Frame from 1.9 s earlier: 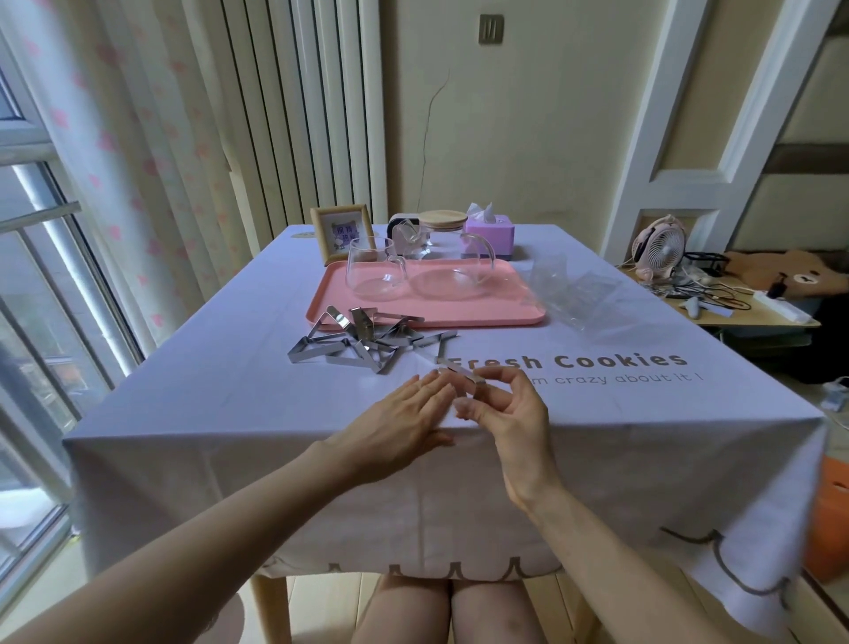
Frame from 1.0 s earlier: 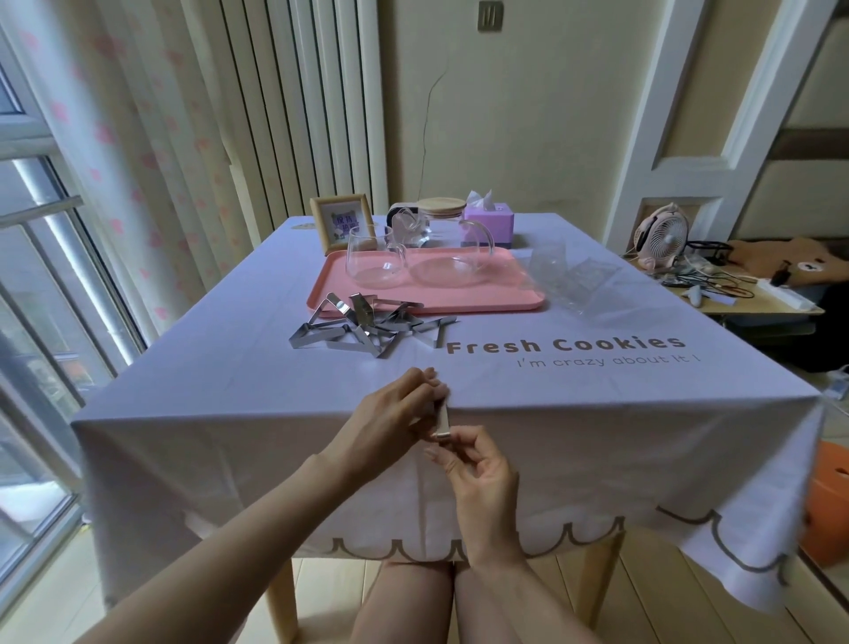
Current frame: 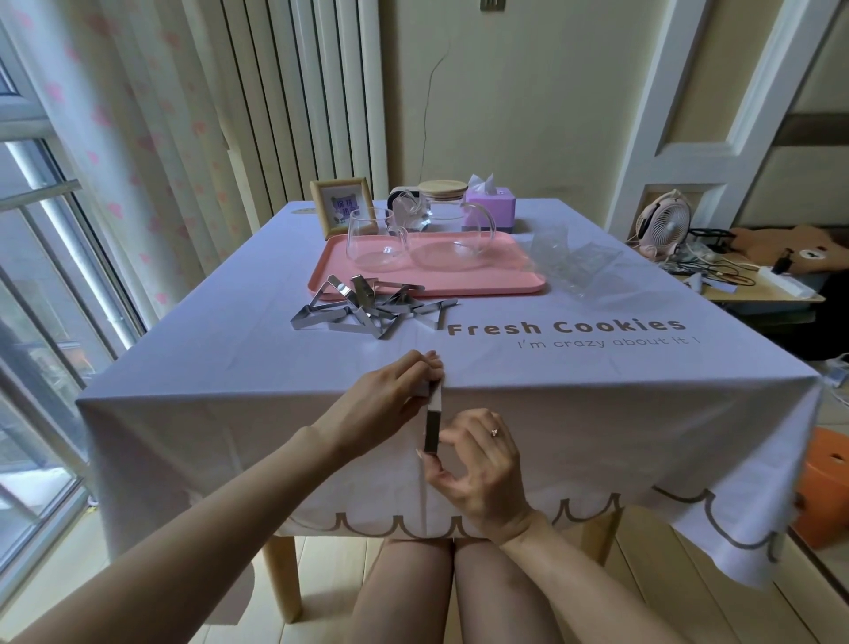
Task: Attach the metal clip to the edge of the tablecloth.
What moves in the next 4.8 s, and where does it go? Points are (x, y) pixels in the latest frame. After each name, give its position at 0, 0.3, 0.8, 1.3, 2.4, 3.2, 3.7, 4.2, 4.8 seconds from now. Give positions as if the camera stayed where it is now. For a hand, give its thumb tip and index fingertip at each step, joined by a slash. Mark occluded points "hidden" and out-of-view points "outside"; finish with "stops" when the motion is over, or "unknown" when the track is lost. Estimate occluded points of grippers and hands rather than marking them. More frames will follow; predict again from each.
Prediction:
metal tablecloth clip: (434, 414) (437, 413) (436, 403) (437, 390) (435, 374) stops
metal tablecloth clip: hidden hidden hidden hidden hidden (437, 309) (434, 318) (365, 320) (304, 330)
left hand: (428, 394)/(437, 373) (428, 395)/(437, 375) (424, 401)/(438, 373) (445, 413)/(444, 370) (439, 403)/(424, 370) (435, 384)/(442, 367) (414, 374)/(419, 350) (362, 374)/(368, 337) (234, 348)/(223, 323)
right hand: (425, 437)/(440, 432) (435, 437)/(445, 436) (436, 426)/(446, 426) (431, 414)/(441, 415) (440, 411)/(458, 375) (456, 322)/(441, 313) (448, 326)/(449, 328) (366, 333)/(381, 329) (292, 360)/(296, 343)

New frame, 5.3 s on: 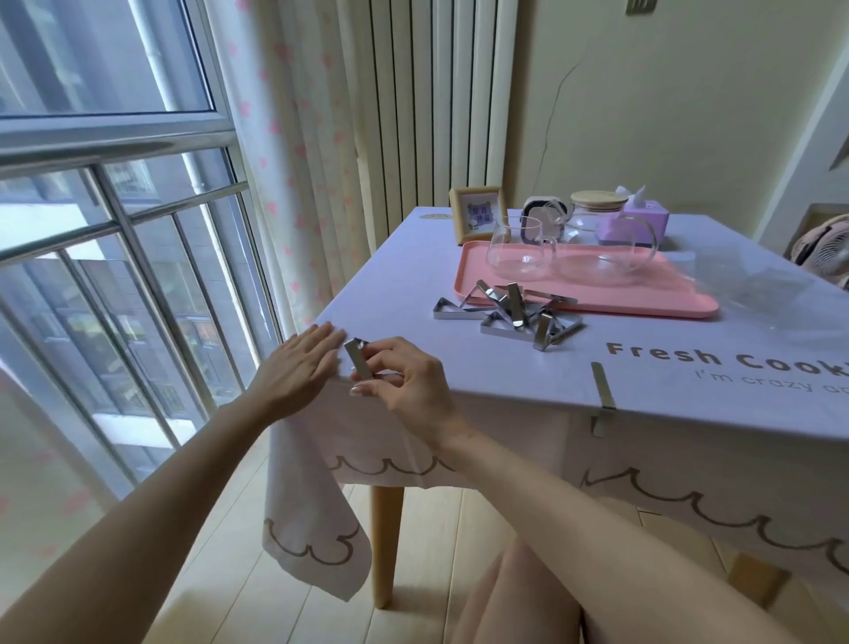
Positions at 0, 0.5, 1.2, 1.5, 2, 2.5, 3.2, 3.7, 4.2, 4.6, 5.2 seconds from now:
metal tablecloth clip: (359, 359) (326, 375) (332, 391) (334, 389) (335, 382) (343, 373) (346, 369) stops
metal tablecloth clip: (543, 331) (543, 331) (543, 331) (543, 331) (543, 331) (543, 331) (543, 331) (543, 331) (545, 335) (610, 313) (772, 315)
left hand: (335, 353)/(337, 328) (308, 350)/(337, 345) (335, 403)/(349, 358) (333, 405)/(346, 359) (334, 395)/(343, 357) (338, 390)/(334, 366) (339, 383)/(332, 364) (343, 388)/(332, 366) (468, 376)/(456, 366) (627, 387)/(617, 376) (799, 399)/(782, 358)
right hand: (355, 383)/(358, 367) (321, 396)/(317, 388) (338, 423)/(324, 421) (338, 418)/(324, 412) (335, 411)/(344, 387) (331, 397)/(362, 369) (345, 390)/(357, 359) (370, 375)/(370, 348) (552, 335)/(534, 331) (605, 329)/(618, 315) (766, 329)/(774, 334)

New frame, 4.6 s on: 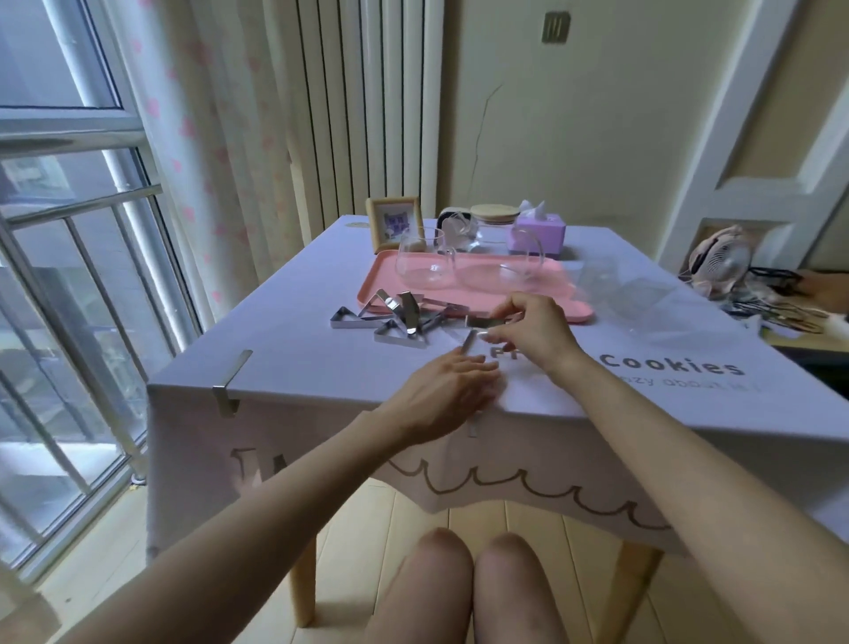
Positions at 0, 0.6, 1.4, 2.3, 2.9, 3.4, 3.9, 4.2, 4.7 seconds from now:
metal tablecloth clip: (483, 321) (618, 321) (634, 350) (781, 401) (779, 397) (783, 404) (804, 397) (808, 410) (835, 427)
left hand: (495, 390)/(495, 379) (643, 394)/(636, 358) (651, 347)/(635, 328) (801, 388)/(762, 383) (804, 391)/(751, 383) (764, 407)/(757, 404) (787, 410)/(775, 411) (779, 430)/(779, 419) (831, 443)/(798, 435)
right hand: (483, 336)/(491, 323) (613, 333)/(618, 337) (649, 380)/(644, 352) (782, 410)/(764, 374) (794, 455)/(766, 387) (793, 407)/(766, 379) (808, 396)/(766, 365) (807, 393)/(774, 381) (817, 405)/(757, 371)

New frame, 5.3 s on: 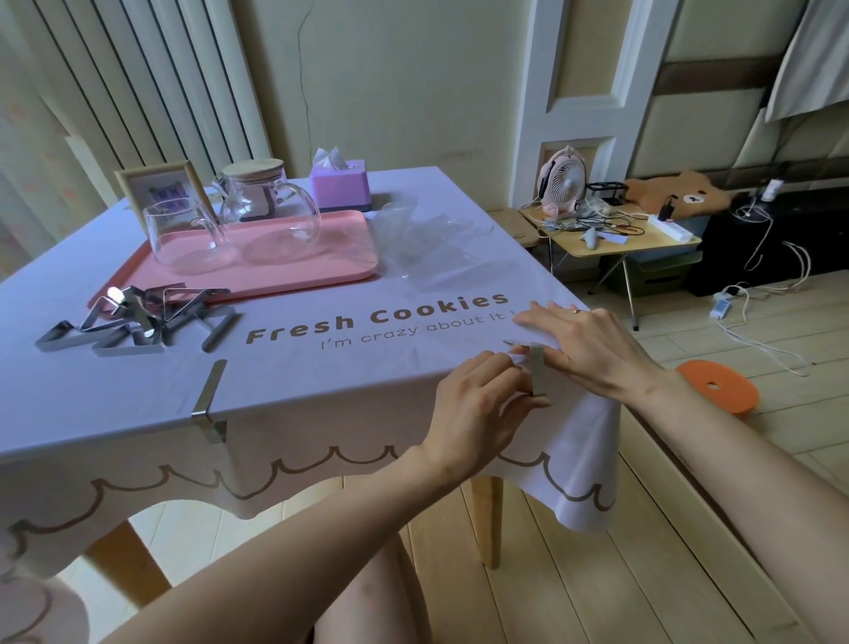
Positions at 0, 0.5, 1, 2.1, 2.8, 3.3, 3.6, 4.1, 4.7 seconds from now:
metal tablecloth clip: (535, 368) (530, 370) (539, 373) (520, 380) (532, 374) (533, 375) (533, 375) (529, 367) (527, 348)
left hand: (547, 388)/(521, 387) (545, 398)/(522, 388) (552, 398)/(534, 393) (540, 392)/(520, 339) (547, 397)/(516, 349) (543, 393)/(518, 343) (543, 393)/(518, 343) (540, 377)/(519, 347) (540, 363)/(515, 349)
right hand: (518, 345)/(515, 313) (513, 347)/(517, 319) (537, 353)/(528, 320) (529, 341)/(524, 320) (565, 372)/(569, 347) (510, 413)/(527, 397) (516, 407)/(529, 386) (519, 395)/(535, 387) (527, 376)/(546, 386)

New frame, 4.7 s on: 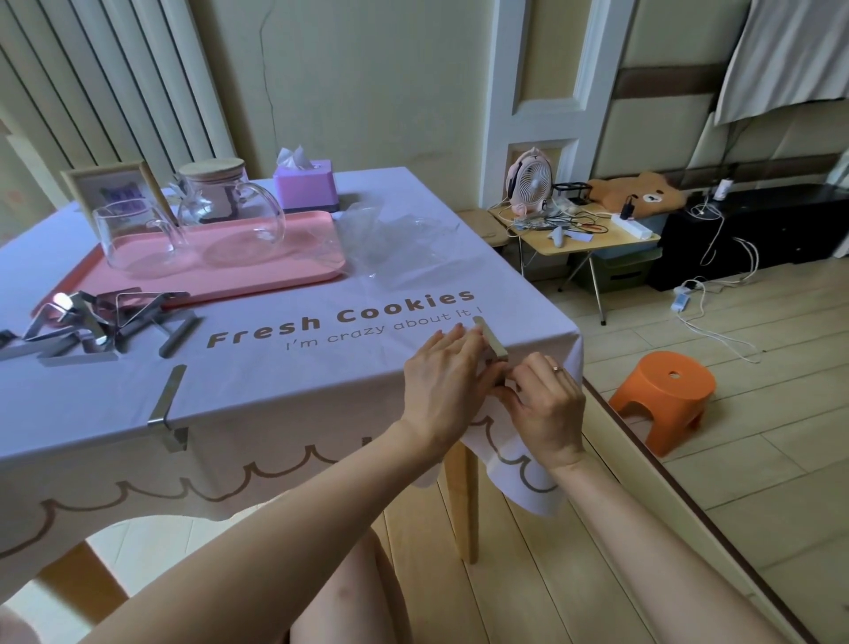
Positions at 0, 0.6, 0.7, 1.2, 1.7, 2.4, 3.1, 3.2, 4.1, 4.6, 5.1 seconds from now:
left hand: (504, 356)/(481, 345) (504, 357)/(484, 347) (505, 356)/(486, 341) (503, 361)/(484, 341) (497, 346)/(487, 339) (497, 356)/(476, 325) (494, 366)/(487, 333) (502, 360)/(489, 336) (315, 314)/(301, 297) (56, 373)/(75, 338) (8, 362)/outside
right hand: (493, 371)/(513, 379) (496, 375)/(508, 383) (496, 374)/(508, 384) (498, 363)/(526, 344) (487, 364)/(501, 328) (491, 358)/(510, 326) (502, 362)/(511, 326) (504, 358)/(512, 326) (357, 317)/(354, 307) (210, 335)/(153, 324) (142, 343)/(132, 344)

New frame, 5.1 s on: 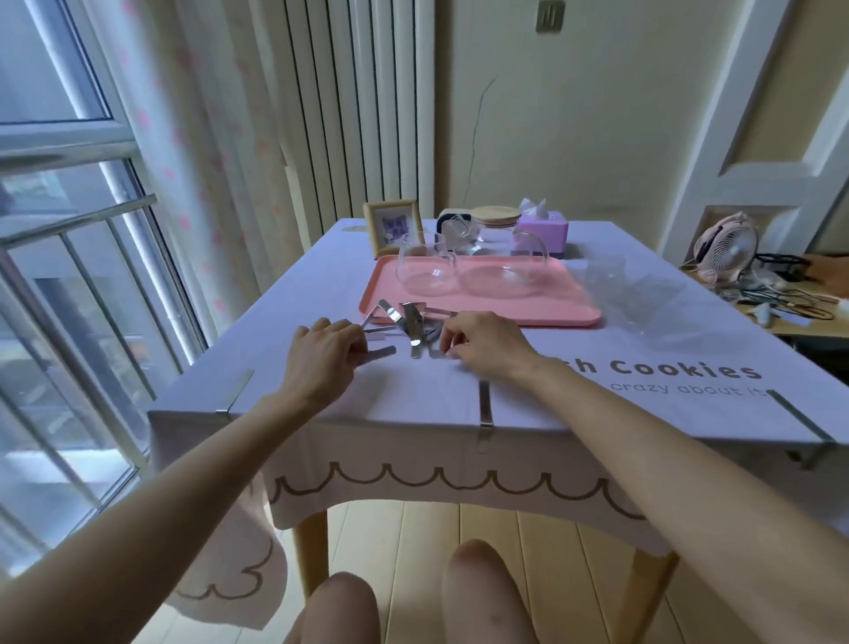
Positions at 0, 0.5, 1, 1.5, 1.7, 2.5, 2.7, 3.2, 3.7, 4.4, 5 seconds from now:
pair of metal clips: (375, 352) (348, 327) (315, 274) (245, 223) (228, 202) (318, 261) (329, 260) (338, 265) (336, 253) stops
metal tablecloth clip: (436, 333) (356, 301) (318, 251) (291, 233) (290, 250) (323, 265) (330, 264) (312, 251) (307, 251) (299, 253) (293, 271)
left hand: (367, 347)/(357, 350) (339, 326)/(331, 321) (310, 288)/(302, 291) (256, 240)/(235, 267) (246, 223)/(211, 247) (290, 284)/(300, 274) (313, 272)/(313, 271) (331, 264)/(336, 269) (307, 254)/(296, 255) (293, 256)/(294, 258) (284, 271)/(288, 274)
right hand: (455, 353)/(446, 352) (363, 303)/(357, 298) (315, 246)/(317, 242) (290, 227)/(290, 226) (288, 241)/(297, 245) (318, 285)/(314, 257) (318, 278)/(329, 264) (305, 267)/(303, 245) (290, 257)/(296, 247) (283, 259)/(286, 245) (268, 273)/(274, 266)

